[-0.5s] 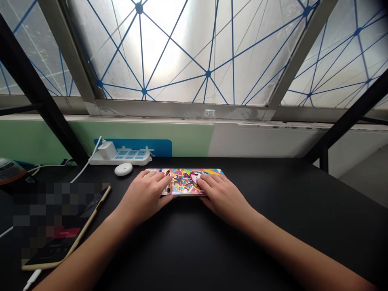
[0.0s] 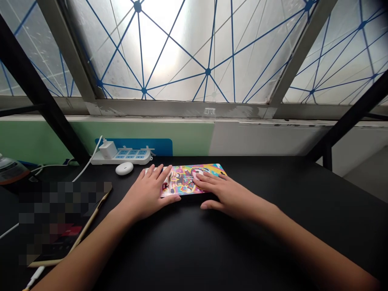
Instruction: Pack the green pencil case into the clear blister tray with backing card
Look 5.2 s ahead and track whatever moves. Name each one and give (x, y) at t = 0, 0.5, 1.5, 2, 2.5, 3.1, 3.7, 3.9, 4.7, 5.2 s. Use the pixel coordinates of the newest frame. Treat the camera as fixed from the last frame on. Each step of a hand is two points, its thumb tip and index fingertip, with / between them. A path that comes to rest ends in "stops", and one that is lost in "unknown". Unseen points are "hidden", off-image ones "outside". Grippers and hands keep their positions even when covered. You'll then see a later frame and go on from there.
green pencil case with cartoon lids: hidden hidden hidden (164, 179) (165, 180) (163, 174) (181, 180) (180, 180) (185, 183) (184, 179)
clear plastic blister tray: hidden hidden (154, 174) (165, 173) (165, 178) (166, 178) (185, 183) (185, 182) (186, 184) (181, 185)
colorful printed backing card: (188, 179) (204, 180) (209, 183) (216, 182) (220, 183) (256, 168) (188, 223) (186, 223) (187, 239) (187, 239)
left hand: (178, 197)/(171, 167) (177, 197)/(171, 169) (174, 189)/(170, 168) (170, 183)/(169, 169) (179, 185)/(173, 167) (166, 178)/(161, 165) (177, 181)/(175, 171) (175, 179)/(174, 172) (175, 180)/(173, 172) (168, 180)/(164, 167)
right hand: (202, 208)/(193, 182) (196, 206)/(191, 178) (199, 205)/(190, 181) (200, 202)/(196, 181) (206, 193)/(193, 179) (241, 172)/(218, 165) (160, 265)/(153, 224) (169, 245)/(164, 230) (204, 192)/(204, 175) (207, 183)/(204, 172)

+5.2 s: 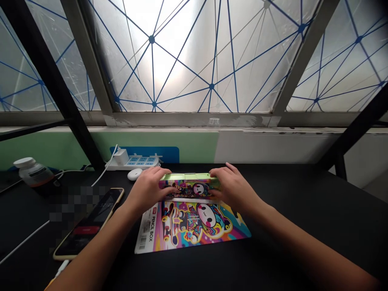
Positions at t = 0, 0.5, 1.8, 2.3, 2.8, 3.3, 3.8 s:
green pencil case with cartoon lids: (191, 184) (188, 227) (197, 217) (195, 220) (190, 214) (199, 215) (196, 217)
left hand: (176, 185)/(172, 173) (164, 240)/(166, 216) (164, 233)/(160, 215) (166, 237)/(158, 201) (159, 225)/(164, 200) (167, 235)/(159, 199) (156, 222)/(156, 196)
right hand: (212, 189)/(209, 178) (224, 234)/(216, 234) (228, 216)/(227, 209) (205, 203)/(207, 202) (195, 193)/(194, 194) (245, 270)/(222, 204) (232, 217)/(224, 195)

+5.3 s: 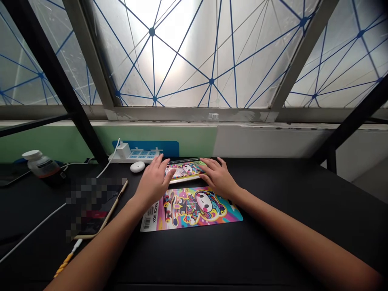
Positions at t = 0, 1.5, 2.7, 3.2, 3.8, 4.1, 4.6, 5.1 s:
green pencil case with cartoon lids: (181, 171) (178, 180) (179, 185) (194, 185) (184, 185) stops
clear plastic blister tray: (182, 173) (180, 181) (181, 186) (196, 186) (186, 186) stops
colorful printed backing card: (191, 208) (238, 188) (241, 194) (245, 192) (231, 191) stops
left hand: (175, 170)/(170, 160) (189, 176)/(186, 176) (195, 181)/(193, 177) (169, 153)/(173, 159) (168, 152)/(173, 159) (186, 171)/(185, 167) (198, 185)/(193, 171) (198, 186)/(193, 171)
right hand: (201, 175)/(197, 169) (224, 174)/(233, 180) (211, 174)/(217, 178) (225, 182)/(226, 179) (192, 187)/(188, 171) (215, 182)/(214, 169) (225, 178)/(233, 179) (224, 177)/(231, 177)

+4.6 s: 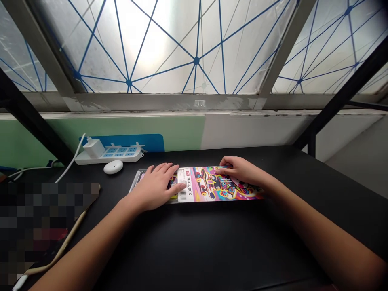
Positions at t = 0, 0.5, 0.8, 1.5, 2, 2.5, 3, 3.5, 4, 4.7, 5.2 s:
green pencil case with cartoon lids: (170, 184) (171, 182) (171, 182) (174, 183) (178, 184) (179, 184) (180, 185) (181, 185) (181, 189) (178, 191) hidden
clear plastic blister tray: (170, 186) (171, 184) (171, 183) (177, 186) (181, 186) (181, 186) (183, 186) (184, 187) (183, 191) (179, 193) hidden
colorful printed backing card: (221, 184) (219, 182) (217, 182) (248, 185) (261, 186) (250, 186) (249, 185) (259, 183) (239, 192) (229, 191) (193, 190)
left hand: (184, 182)/(178, 166) (184, 183)/(179, 166) (184, 183)/(178, 165) (176, 181)/(178, 167) (176, 181)/(179, 168) (178, 181)/(182, 168) (180, 181)/(183, 169) (180, 182)/(184, 169) (189, 182)/(188, 169) (151, 149)/(163, 154) (158, 153)/(164, 158)
right hand: (214, 171)/(222, 171) (213, 170)/(220, 169) (212, 170)/(218, 168) (237, 173)/(242, 176) (226, 172)/(228, 177) (216, 171)/(217, 172) (218, 170)/(221, 174) (226, 169)/(227, 171) (207, 172)/(207, 171) (218, 189)/(210, 163) (172, 189)/(172, 166)

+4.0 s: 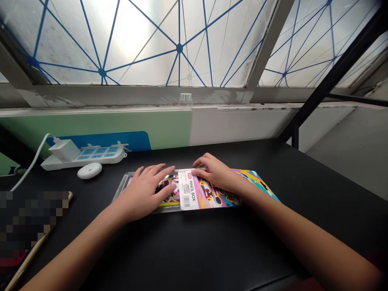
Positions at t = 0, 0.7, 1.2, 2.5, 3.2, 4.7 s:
green pencil case with cartoon lids: (166, 192) (163, 194) hidden (173, 177) (174, 172) hidden
clear plastic blister tray: (169, 193) (164, 195) hidden (175, 175) (176, 172) (129, 169)
colorful printed backing card: (227, 189) (218, 189) (185, 189) (180, 189) (187, 177) (199, 167)
left hand: (174, 184)/(175, 168) (129, 149)/(146, 154) (138, 153)/(147, 158) (163, 193)/(162, 171) (169, 187)/(163, 152) (168, 183)/(161, 158)
right hand: (194, 170)/(195, 169) (205, 189)/(198, 160) (156, 193)/(157, 166) (199, 195)/(188, 168) (198, 175)/(200, 151) (184, 190)/(182, 163)

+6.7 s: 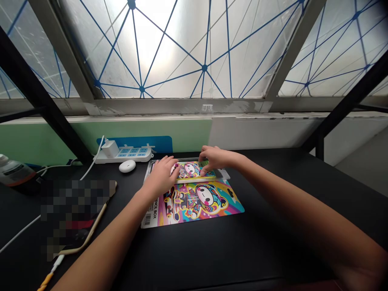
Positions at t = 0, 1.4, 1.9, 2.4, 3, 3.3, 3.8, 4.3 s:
green pencil case with cartoon lids: (187, 171) (206, 228) (195, 221) (195, 218) (187, 218) (191, 217) (195, 218) (192, 160)
left hand: (179, 167)/(179, 162) (166, 241)/(154, 195) (159, 228)/(154, 209) (165, 232)/(155, 197) (147, 221)/(149, 193) (157, 228)/(155, 198) (150, 222)/(147, 192) (175, 176)/(157, 148)
right hand: (200, 175)/(201, 163) (237, 187)/(235, 195) (243, 234)/(231, 204) (209, 198)/(211, 195) (190, 218)/(194, 211) (237, 290)/(214, 229) (234, 221)/(228, 192) (218, 177)/(221, 151)

